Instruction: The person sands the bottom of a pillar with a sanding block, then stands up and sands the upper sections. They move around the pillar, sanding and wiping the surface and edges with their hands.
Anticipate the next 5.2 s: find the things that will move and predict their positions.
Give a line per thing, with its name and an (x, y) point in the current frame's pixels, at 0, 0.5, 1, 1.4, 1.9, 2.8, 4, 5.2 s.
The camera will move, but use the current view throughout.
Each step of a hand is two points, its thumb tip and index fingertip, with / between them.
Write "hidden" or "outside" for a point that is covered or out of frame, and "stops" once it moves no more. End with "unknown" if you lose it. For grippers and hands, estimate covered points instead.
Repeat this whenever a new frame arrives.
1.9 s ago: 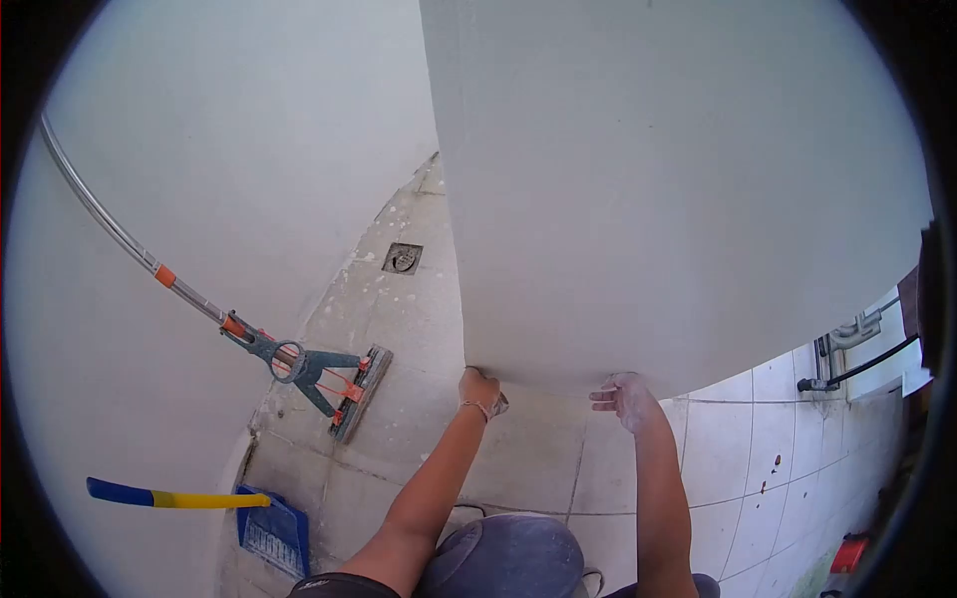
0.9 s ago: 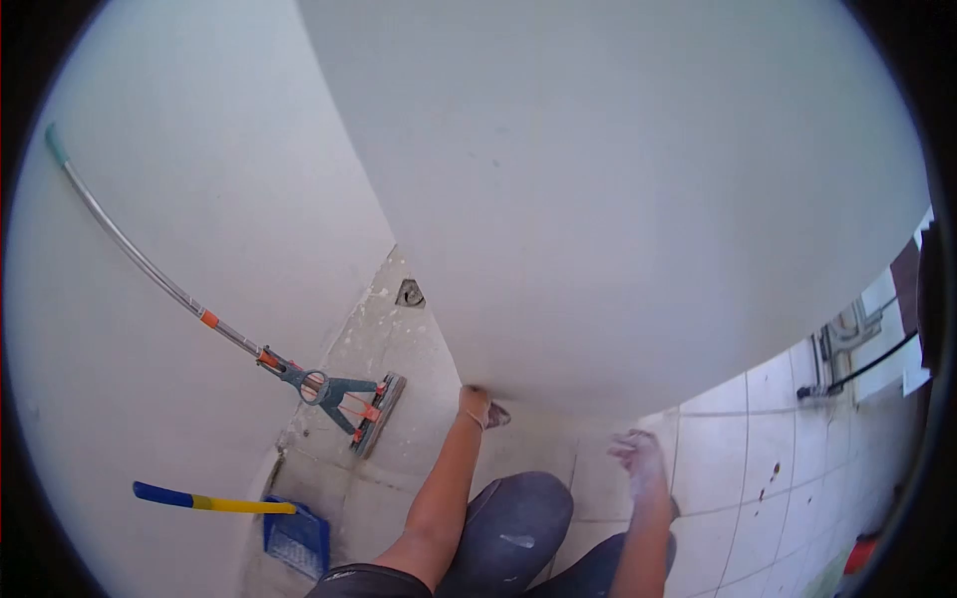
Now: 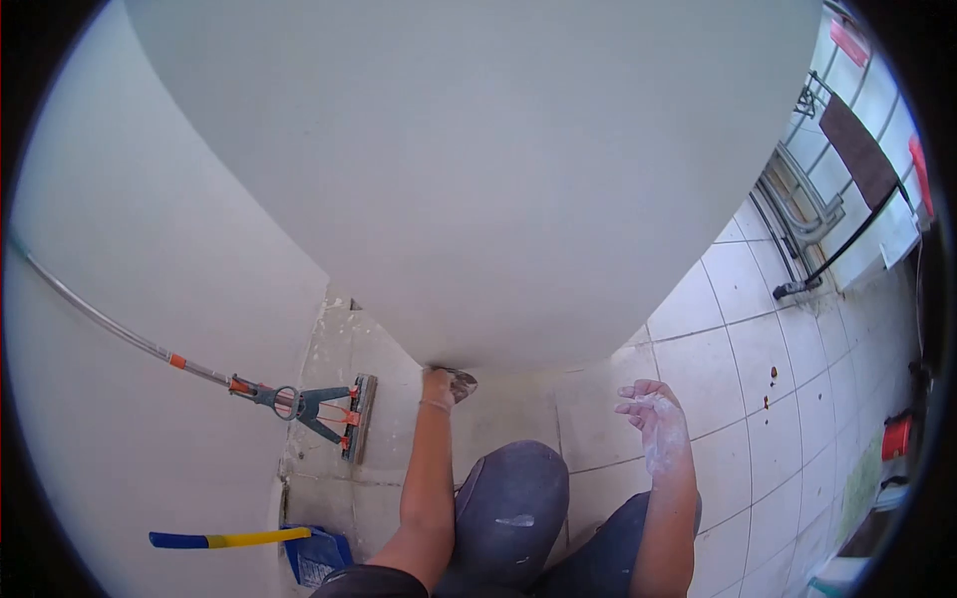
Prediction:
sandpaper sanding block: (462, 384) (488, 382) (498, 376) (501, 376) (468, 374) (469, 379) (538, 424) (496, 365)
left hand: (444, 361)/(449, 355) (474, 355)/(478, 350) (488, 353)/(490, 346) (491, 357)/(492, 351) (478, 352)/(480, 348) (458, 357)/(457, 349) (452, 370)/(462, 364) (456, 330)/(429, 309)
right hand: (643, 399)/(637, 387) (657, 397)/(649, 385) (658, 391)/(651, 379) (663, 392)/(659, 379) (662, 395)/(658, 383) (652, 384)/(647, 371) (536, 419)/(537, 411) (471, 366)/(501, 357)

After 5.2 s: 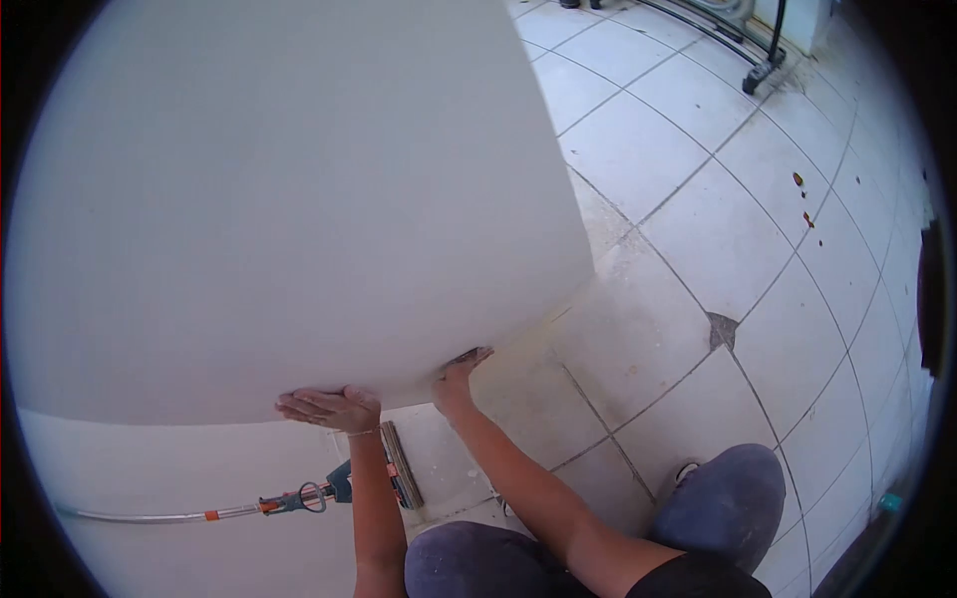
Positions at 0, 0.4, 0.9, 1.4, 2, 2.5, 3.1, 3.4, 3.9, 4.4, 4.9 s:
sandpaper sanding block: (468, 359) (583, 262) (571, 279) (574, 276) (536, 310) (523, 313) (464, 327) (356, 319) (399, 393) (375, 404) (345, 399)
right hand: (442, 376)/(470, 347) (560, 274)/(590, 249) (550, 291)/(572, 266) (548, 289)/(583, 263) (530, 307)/(540, 293) (507, 318)/(528, 293) (469, 340)/(431, 350) (363, 356)/(318, 348) (401, 381)/(374, 399) (371, 407)/(346, 429) (357, 403)/(317, 423)

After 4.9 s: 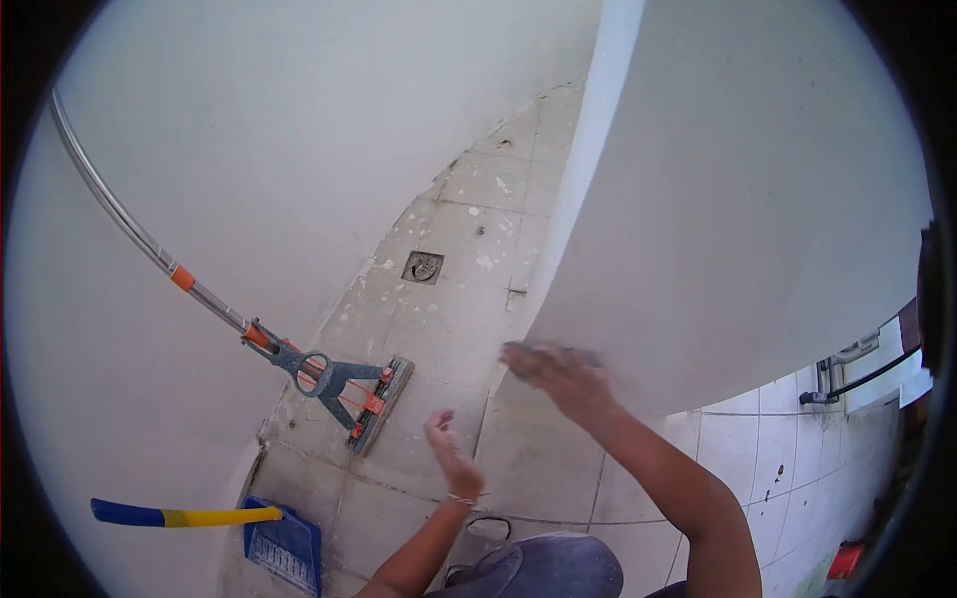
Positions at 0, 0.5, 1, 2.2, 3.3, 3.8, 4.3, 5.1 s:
sandpaper sanding block: (553, 359) (567, 334) (561, 366) (573, 376) (831, 278) hidden hidden hidden
left hand: (441, 433)/(446, 410) (510, 370)/(450, 341) (458, 411)/(422, 392) (525, 364)/(484, 313) unknown
right hand: (536, 365)/(506, 351) (539, 351)/(511, 329) (553, 367)/(522, 356) (581, 403)/(557, 380) (837, 305)/(836, 267) unknown

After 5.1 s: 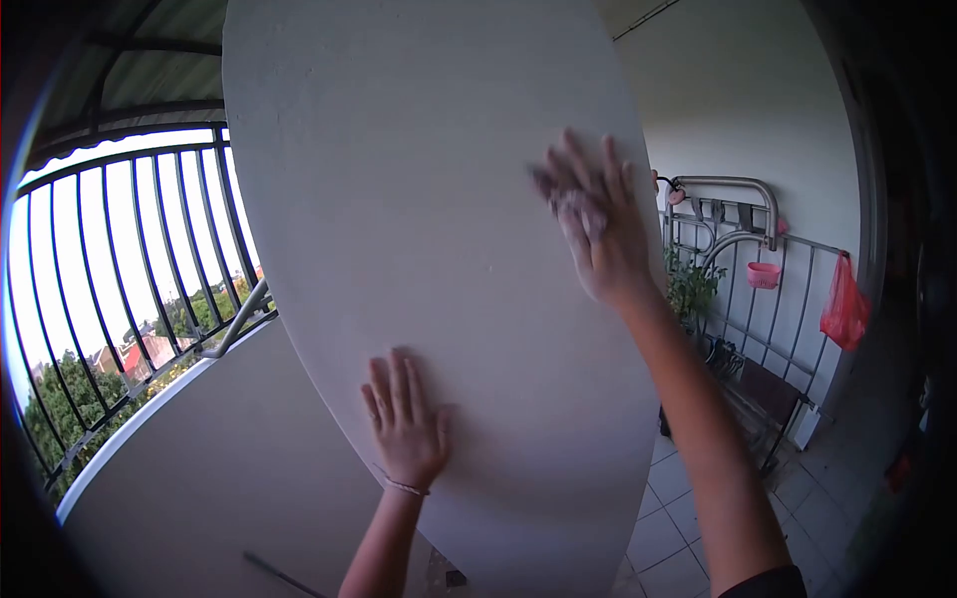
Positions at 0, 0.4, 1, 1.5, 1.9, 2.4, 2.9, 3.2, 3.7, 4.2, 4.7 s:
sandpaper sanding block: (573, 196) (323, 300) (378, 352) (407, 377) (412, 472) (409, 466) (419, 490) (494, 571) (598, 568) (585, 554) (572, 557)
left hand: (443, 403)/(407, 357) (444, 440)/(416, 435) (354, 518)/(329, 509) (345, 562)/(319, 554) (382, 560)/(360, 539) (329, 577)/(318, 561) (340, 580)/(325, 570) (393, 554)/(380, 528) (428, 450)/(394, 411) (540, 570)/(555, 533) (544, 568)/(520, 560)
right hand: (558, 207)/(548, 153) (313, 340)/(270, 301) (370, 367)/(337, 325) (388, 401)/(383, 349) (393, 485)/(391, 449) (384, 470)/(383, 432) (407, 503)/(386, 477) (484, 584)/(479, 555) (593, 572)/(597, 558) (607, 547)/(590, 534) (588, 549)/(564, 529)

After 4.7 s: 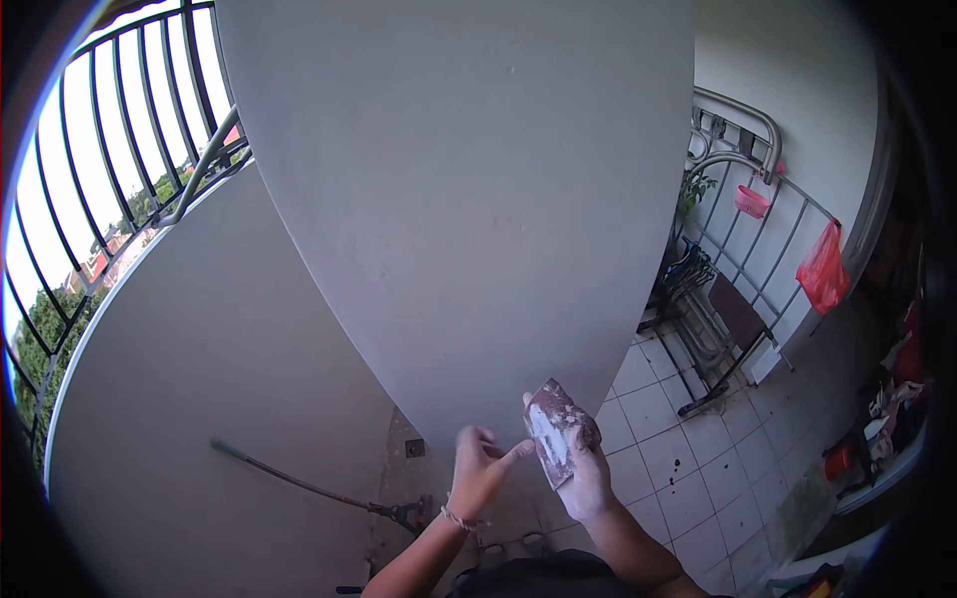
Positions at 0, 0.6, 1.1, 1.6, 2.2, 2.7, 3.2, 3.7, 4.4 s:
sandpaper sanding block: (558, 432) (595, 407) (615, 367) (519, 60) (524, 102) (610, 239) (695, 326) (753, 507) (697, 499)
right hand: (579, 424)/(548, 397) (601, 407)/(595, 374) (590, 383)/(606, 330) (516, 86)/(483, 25) (519, 116)/(486, 58) (583, 254)/(582, 211) (680, 334)/(697, 303) (741, 501)/(759, 487) (686, 502)/(703, 483)

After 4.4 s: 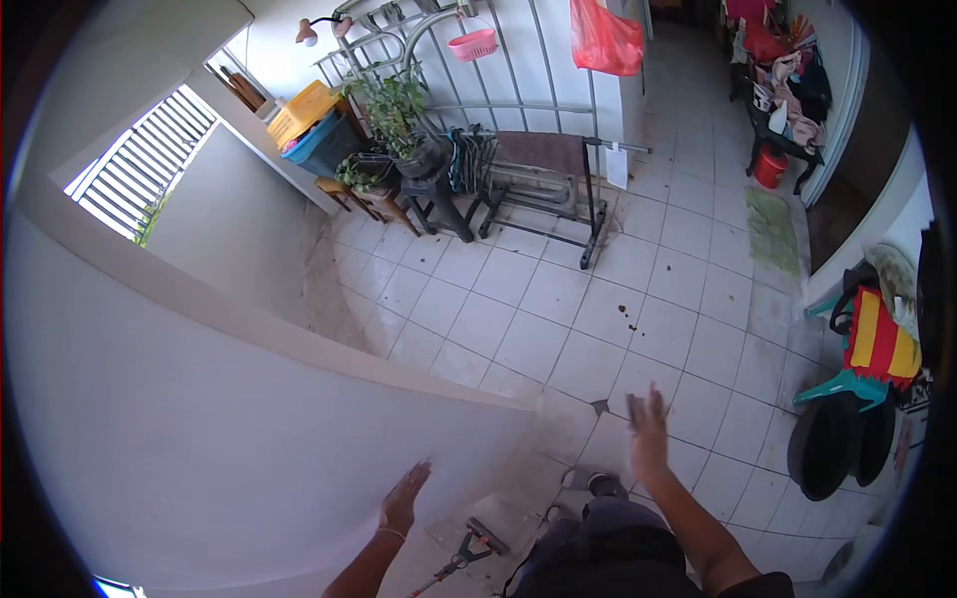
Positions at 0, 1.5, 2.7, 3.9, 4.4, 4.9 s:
sandpaper sanding block: (643, 414) (638, 354) (611, 362) (60, 205) (69, 223) (297, 342)
right hand: (634, 425)/(635, 396) (631, 349)/(634, 338) (600, 350)/(590, 344) unknown

